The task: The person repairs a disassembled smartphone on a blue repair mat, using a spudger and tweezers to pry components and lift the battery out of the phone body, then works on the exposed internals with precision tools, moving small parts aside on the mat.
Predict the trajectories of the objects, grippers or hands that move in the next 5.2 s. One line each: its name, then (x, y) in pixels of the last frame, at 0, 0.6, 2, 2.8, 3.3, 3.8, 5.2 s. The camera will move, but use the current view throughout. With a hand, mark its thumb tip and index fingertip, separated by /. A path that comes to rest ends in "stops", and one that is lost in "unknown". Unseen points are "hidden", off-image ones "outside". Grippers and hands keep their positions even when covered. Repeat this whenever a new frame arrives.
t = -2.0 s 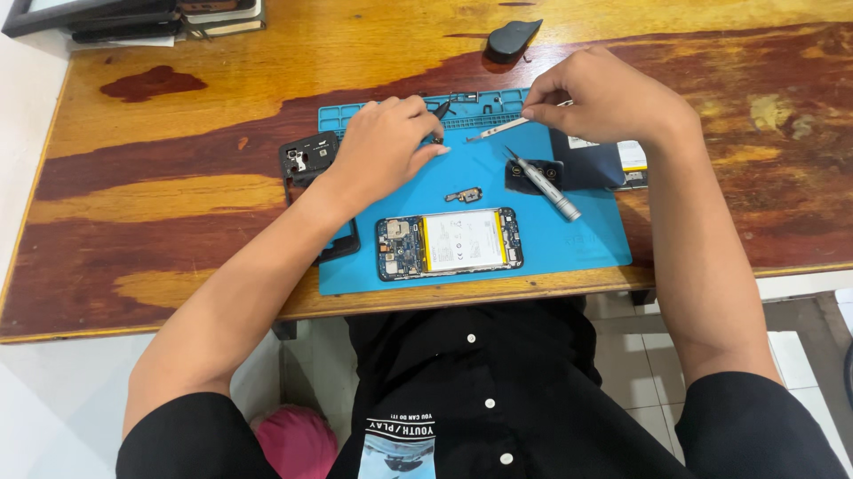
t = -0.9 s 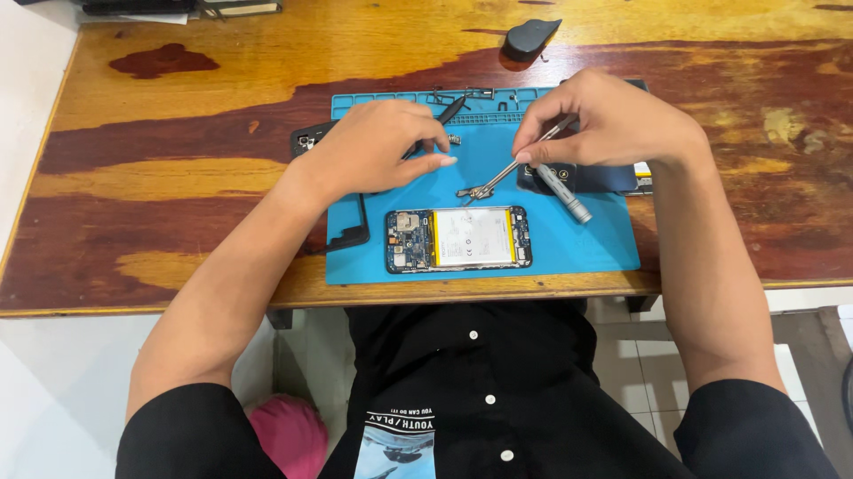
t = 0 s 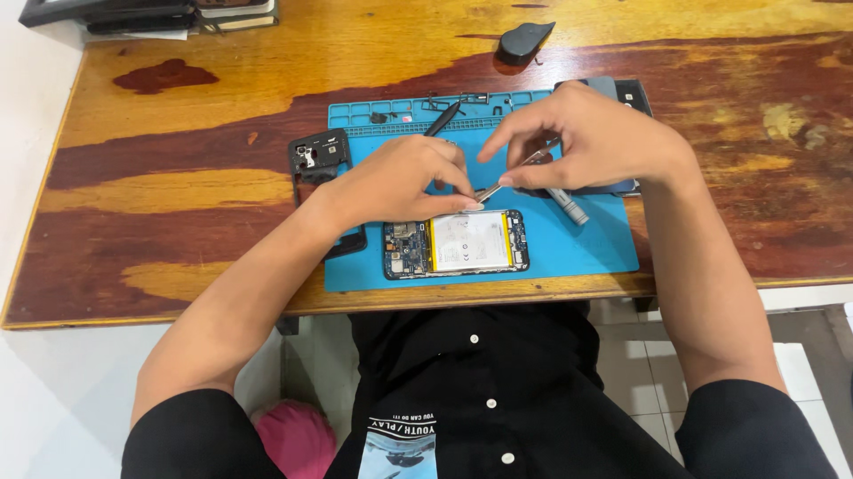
silver metal pry tool: (518, 170) (473, 155) (502, 115) (503, 143) (498, 143) (486, 190) (485, 150)
left hand: (475, 214)/(472, 205) (443, 250)/(440, 202) (431, 219)/(420, 208) (439, 286)/(460, 207) (442, 282)/(462, 206) (447, 282)/(462, 202) (447, 282)/(458, 213)
right hand: (509, 188)/(487, 162) (465, 158)/(466, 164) (488, 101)/(496, 126) (486, 136)/(500, 153) (483, 143)/(498, 158) (470, 199)/(480, 199) (472, 133)/(468, 151)

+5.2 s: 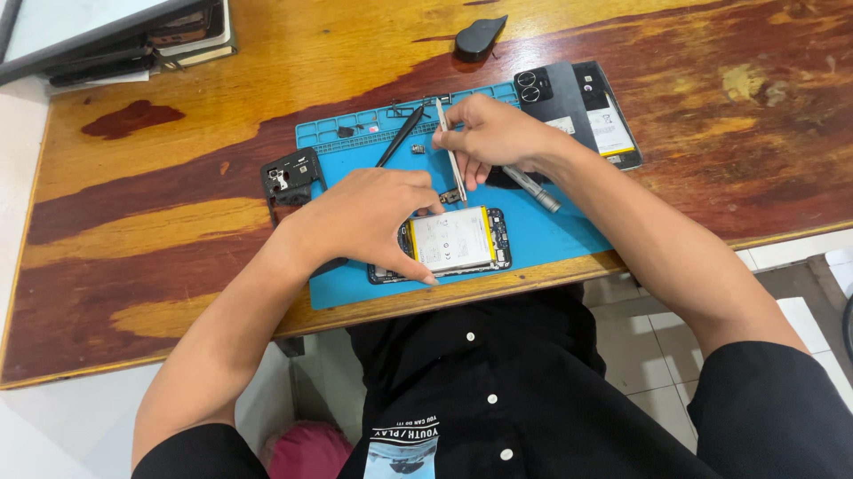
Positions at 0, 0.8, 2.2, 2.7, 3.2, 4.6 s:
silver metal pry tool: (450, 150) (458, 123) (458, 93) (425, 142) (408, 159) (497, 159)
white phone battery with yellow edges: (450, 241) (453, 236) (292, 170) (298, 210) (304, 210) (312, 196)
black cleaning brush: (388, 154) (388, 154) (388, 154) (388, 154) (376, 172) (463, 197)
left hand: (428, 285)/(431, 216) (447, 234)/(433, 223) (331, 135)/(310, 141) (334, 201)/(300, 192) (329, 214)/(316, 159) (392, 221)/(392, 194)
right hand: (435, 135)/(435, 153) (444, 92)/(448, 110) (439, 92)/(452, 99) (414, 157)/(391, 133) (404, 170)/(385, 150) (490, 199)/(474, 185)

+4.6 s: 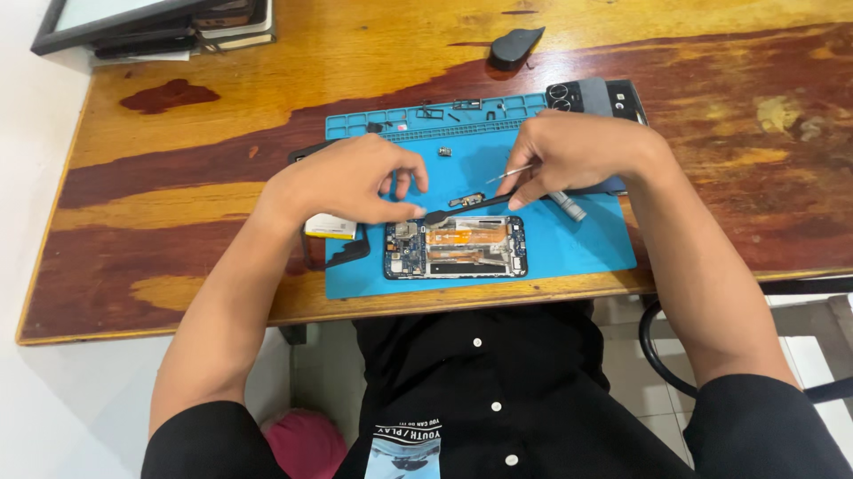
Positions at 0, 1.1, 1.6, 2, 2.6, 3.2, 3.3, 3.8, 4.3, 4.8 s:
silver metal pry tool: (525, 168) (546, 163) (560, 156) (573, 125) (524, 146) (517, 157) (505, 170) (492, 183) (488, 191) (486, 188)
black cleaning brush: (488, 202) (513, 210) (525, 212) (532, 181) (515, 172) (492, 167) stops
left hand: (415, 219)/(417, 192) (442, 252)/(424, 208) (437, 260)/(427, 208) (465, 260)/(451, 217) (480, 285)/(479, 261) (482, 283)/(482, 266) (477, 291)/(482, 264) stops
right hand: (513, 207)/(498, 191) (538, 207)/(526, 196) (552, 211)/(539, 196) (542, 168)/(574, 165) (508, 159)/(515, 153) (501, 161)/(506, 175) (492, 171)/(502, 184) (478, 175)/(487, 190) (472, 176)/(482, 196) (471, 175)/(486, 196)

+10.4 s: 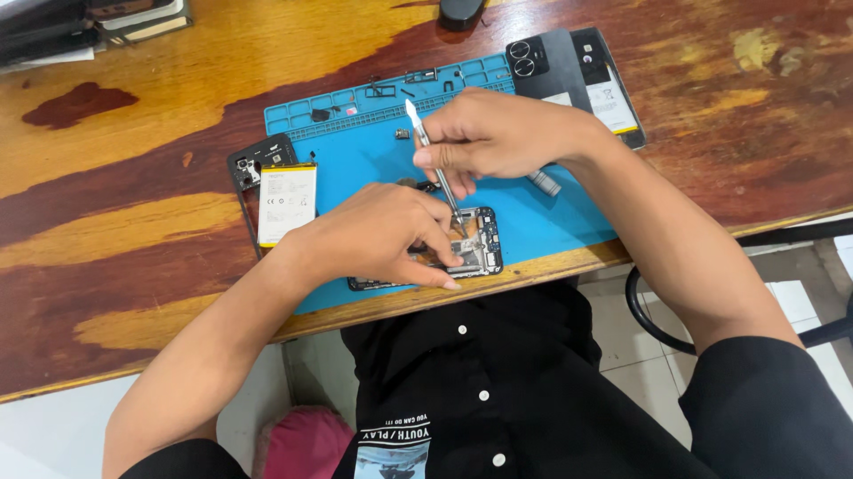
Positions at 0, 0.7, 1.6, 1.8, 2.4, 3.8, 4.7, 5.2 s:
silver metal pry tool: (437, 169) (443, 182) (426, 174) (432, 194) (429, 195) (415, 195) stops
left hand: (445, 290)/(451, 267) (444, 294)/(449, 266) (441, 290)/(449, 267) (440, 291)/(451, 267) (440, 289)/(452, 264) (427, 301)/(449, 268) stops
right hand: (419, 164)/(444, 183) (423, 176)/(445, 194) (410, 174)/(425, 191) (409, 185)/(426, 202) (407, 197)/(415, 202) (396, 192)/(416, 201) stops

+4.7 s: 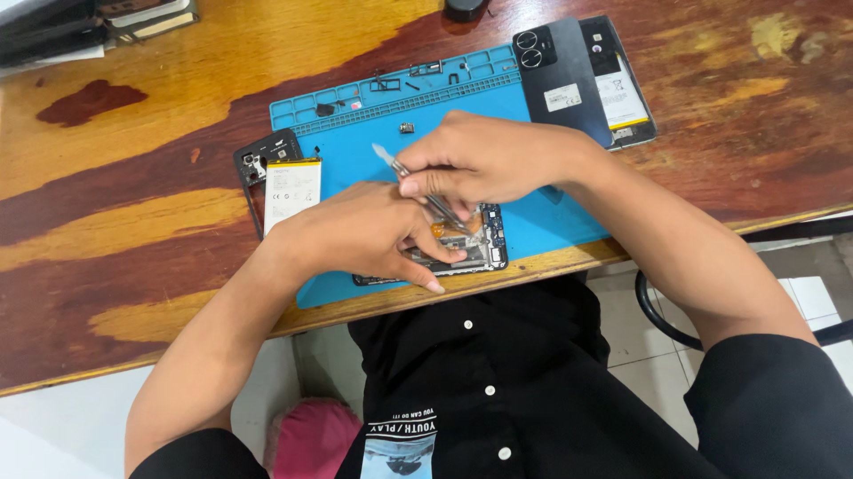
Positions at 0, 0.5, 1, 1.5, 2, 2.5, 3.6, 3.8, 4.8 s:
silver metal pry tool: (422, 190) (418, 189) (418, 190) (426, 190) (431, 187) (434, 172) (437, 175) (436, 188) (433, 183)
right hand: (400, 190)/(419, 201) (396, 186)/(423, 197) (395, 187)/(420, 199) (404, 183)/(432, 201) (407, 179)/(431, 202) (406, 160)/(435, 185) (419, 168)/(436, 189) (416, 178)/(434, 198) (415, 178)/(434, 197)

